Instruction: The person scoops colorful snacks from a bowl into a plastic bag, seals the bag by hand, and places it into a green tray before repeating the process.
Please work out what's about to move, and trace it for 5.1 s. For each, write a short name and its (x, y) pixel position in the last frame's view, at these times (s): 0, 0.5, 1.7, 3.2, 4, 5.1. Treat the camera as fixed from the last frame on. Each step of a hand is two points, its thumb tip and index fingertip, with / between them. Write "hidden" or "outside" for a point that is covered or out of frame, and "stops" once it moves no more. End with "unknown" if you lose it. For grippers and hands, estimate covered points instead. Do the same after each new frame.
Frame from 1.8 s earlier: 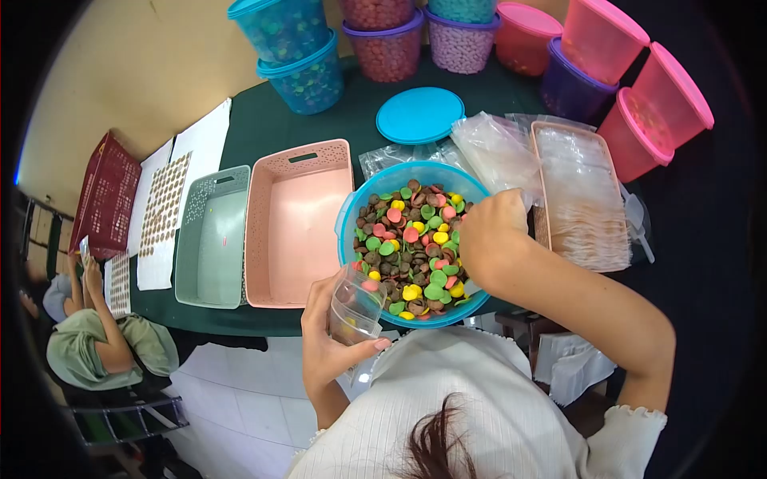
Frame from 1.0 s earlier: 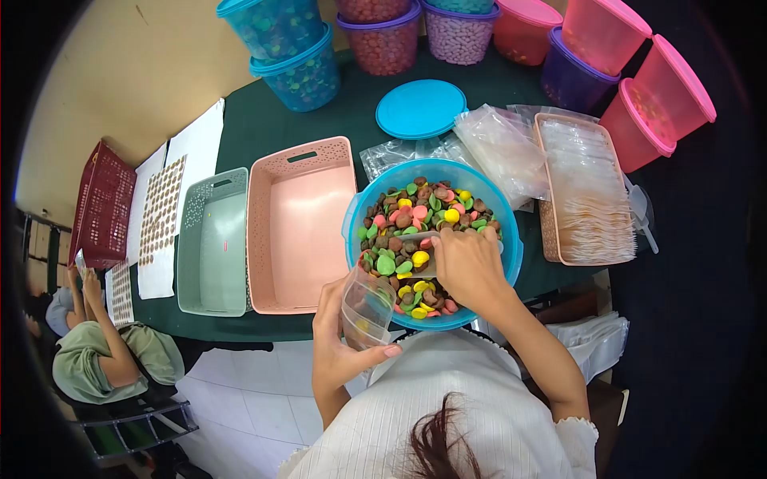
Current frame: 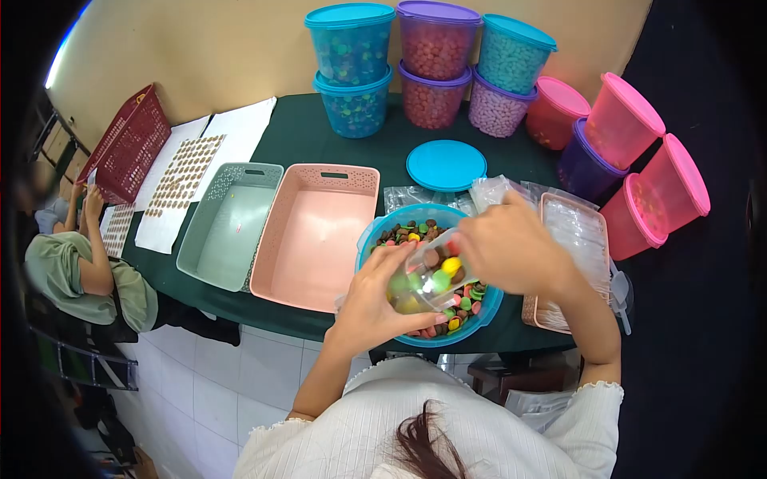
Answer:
clear zip bag: (410, 287) (414, 294) (390, 348) (178, 307) (184, 259) (240, 225)
left hand: (437, 320)/(414, 244) (441, 329)/(422, 251) (329, 359)/(343, 341) (139, 288)/(137, 284) (144, 228)/(150, 226) (204, 275)/(210, 266)
right hand: (465, 246)/(477, 248) (466, 249)/(484, 256) (376, 330)/(354, 324) (135, 269)/(135, 269) (151, 215)/(153, 218) (209, 310)/(217, 300)

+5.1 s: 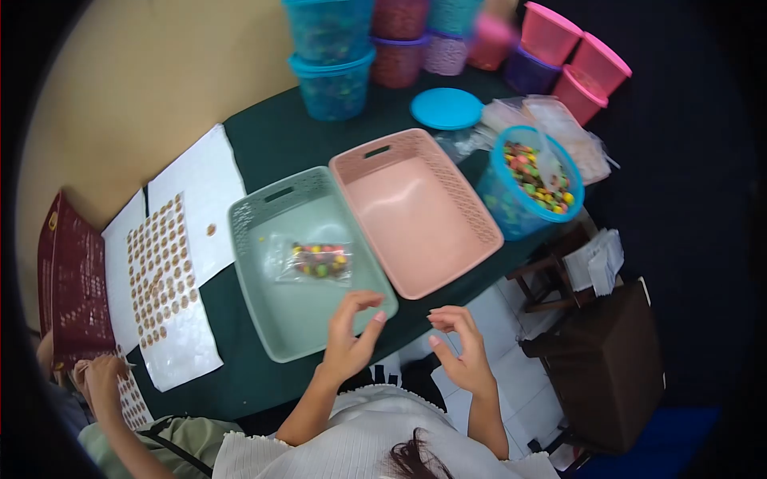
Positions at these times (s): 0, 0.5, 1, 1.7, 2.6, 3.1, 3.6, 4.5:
clear zip bag: hidden hidden hidden hidden (580, 91) (592, 156) (617, 221) (597, 191)
left hand: (380, 316)/(380, 299) (610, 331)/(612, 323) (590, 243)/(588, 241) (596, 190)/(593, 187) (602, 162)/(596, 155) (586, 152)/(573, 128) (631, 235)/(590, 187) (622, 189)/(573, 157)
right hand: (433, 338)/(433, 319) (607, 342)/(608, 334) (609, 253)/(608, 247) (617, 157)/(617, 155) (588, 85)/(585, 87) (592, 151)/(588, 153) (605, 201)/(610, 172) (605, 184)/(606, 177)

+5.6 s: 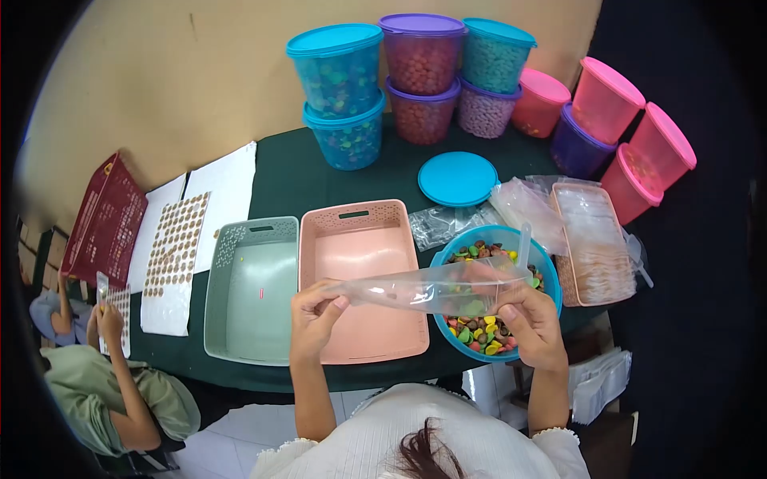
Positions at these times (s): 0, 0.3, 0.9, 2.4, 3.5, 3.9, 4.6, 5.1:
translucent plastic scoop: (515, 266) (515, 266) (515, 266) (513, 290) (541, 261) (541, 261) (499, 276) (515, 261)
clear zip bag: (425, 291) (425, 380) (437, 375) (424, 344) (433, 354) (438, 360) (446, 317) (470, 293)
left hand: (347, 302)/(349, 291) (355, 407)/(380, 308) (433, 414)/(450, 351) (418, 376)/(437, 320) (432, 391)/(442, 328) (436, 398)/(449, 333) (465, 352)/(437, 285) (488, 323)/(460, 264)
right hand: (500, 311)/(488, 313) (469, 409)/(466, 401) (527, 297)/(511, 281) (533, 284)/(539, 284) (496, 292)/(488, 283) (497, 295)/(485, 281) (521, 291)/(511, 249) (543, 276)/(525, 229)

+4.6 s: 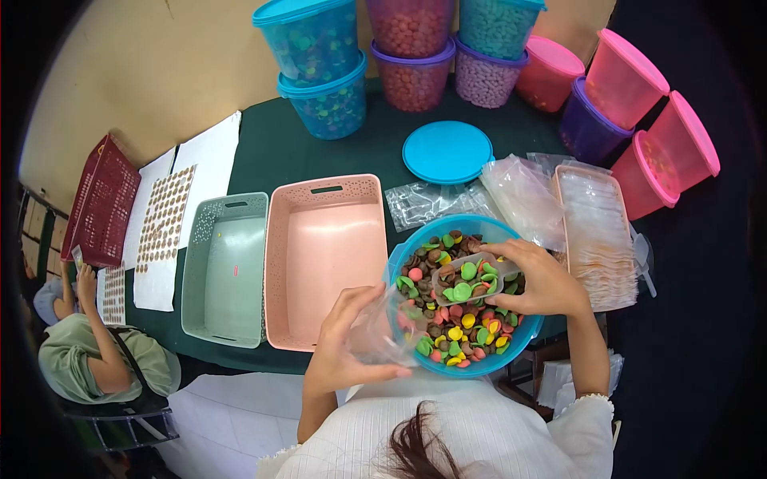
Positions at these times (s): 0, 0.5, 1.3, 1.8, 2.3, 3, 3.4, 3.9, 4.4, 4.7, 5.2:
translucent plastic scoop: (470, 279) (479, 274) (481, 290) (489, 280) (473, 342) (444, 299) (509, 305) (483, 270) (455, 282) (471, 275) (466, 290)
clear zip bag: (388, 329) (421, 304) (425, 311) (409, 308) (388, 348) (373, 338) (369, 331) (374, 331) (374, 333) (392, 328) (402, 308)
left hand: (408, 371)/(382, 291) (440, 341)/(410, 269) (452, 352)/(431, 273) (430, 351)/(408, 274) (406, 384)/(396, 311) (383, 378)/(378, 304) (381, 371)/(372, 298) (390, 369)/(377, 296) (392, 371)/(375, 293) (411, 364)/(388, 290) (450, 337)/(424, 266)
right hand: (493, 301)/(487, 248) (511, 301)/(494, 238) (517, 306)/(509, 273) (519, 314)/(522, 258) (460, 347)/(506, 335) (451, 298)/(488, 314) (515, 333)/(535, 296) (494, 293)/(502, 251) (467, 302)/(463, 256) (487, 300)/(488, 249) (497, 300)/(488, 267)

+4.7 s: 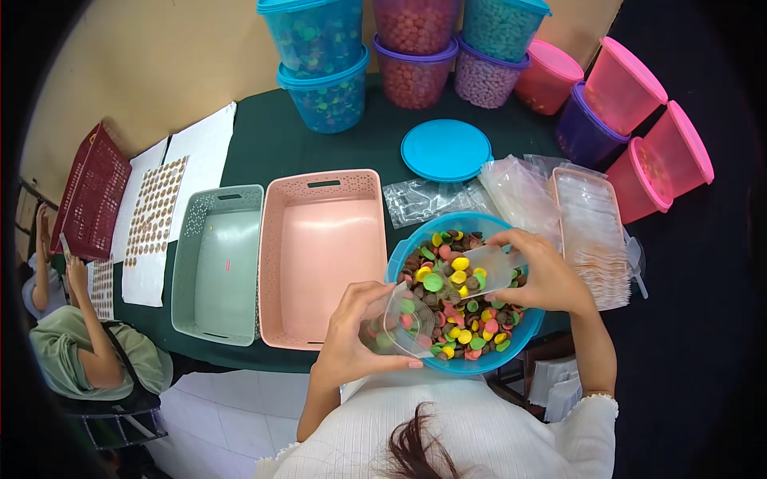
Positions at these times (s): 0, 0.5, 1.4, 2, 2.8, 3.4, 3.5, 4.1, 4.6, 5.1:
translucent plastic scoop: (473, 273) (471, 286) (483, 277) (493, 278) stops
clear zip bag: (398, 326) (409, 306) (431, 342) (334, 458) (185, 443) (155, 355) (154, 343) (159, 305) (152, 317) (141, 310)
left hand: (417, 362)/(394, 286) (456, 335)/(432, 263) (469, 349)/(405, 301) (315, 447)/(290, 408) (198, 452)/(170, 423) (157, 349)/(157, 346) (157, 336)/(157, 333) (148, 290)/(158, 286) (155, 302)/(157, 297) (148, 293)/(150, 290)
right hand: (492, 298)/(494, 247) (506, 297)/(500, 263) (508, 311)/(509, 271) (340, 445)/(322, 401) (195, 443)/(178, 409) (157, 342)/(154, 340) (155, 331)/(152, 327) (178, 281)/(180, 278) (167, 306)/(169, 303) (152, 302)/(153, 297)

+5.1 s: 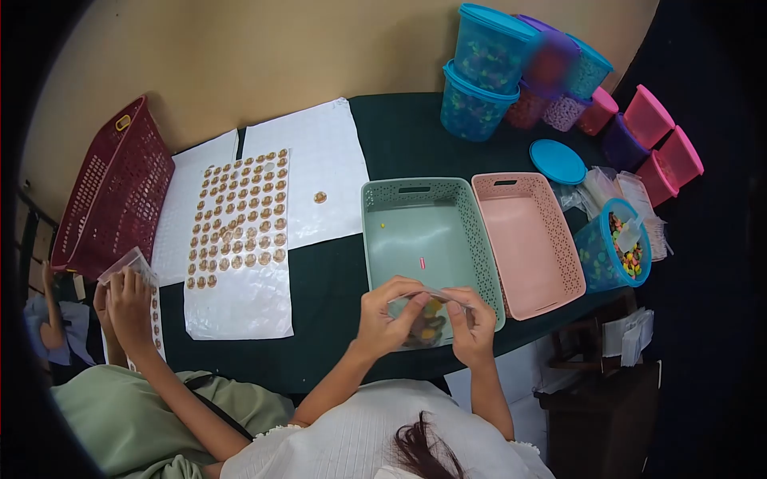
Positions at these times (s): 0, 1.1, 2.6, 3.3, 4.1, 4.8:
clear zip bag: (424, 321) (395, 239) (412, 237) stops
left hand: (420, 296)/(426, 290) (341, 263)/(341, 251) (646, 340)/(645, 337) unknown
right hand: (446, 302)/(441, 296) (397, 242)/(415, 231) (632, 356)/(628, 352) (657, 295)/(654, 292) (645, 215)/(643, 205) (682, 224)/(680, 223)

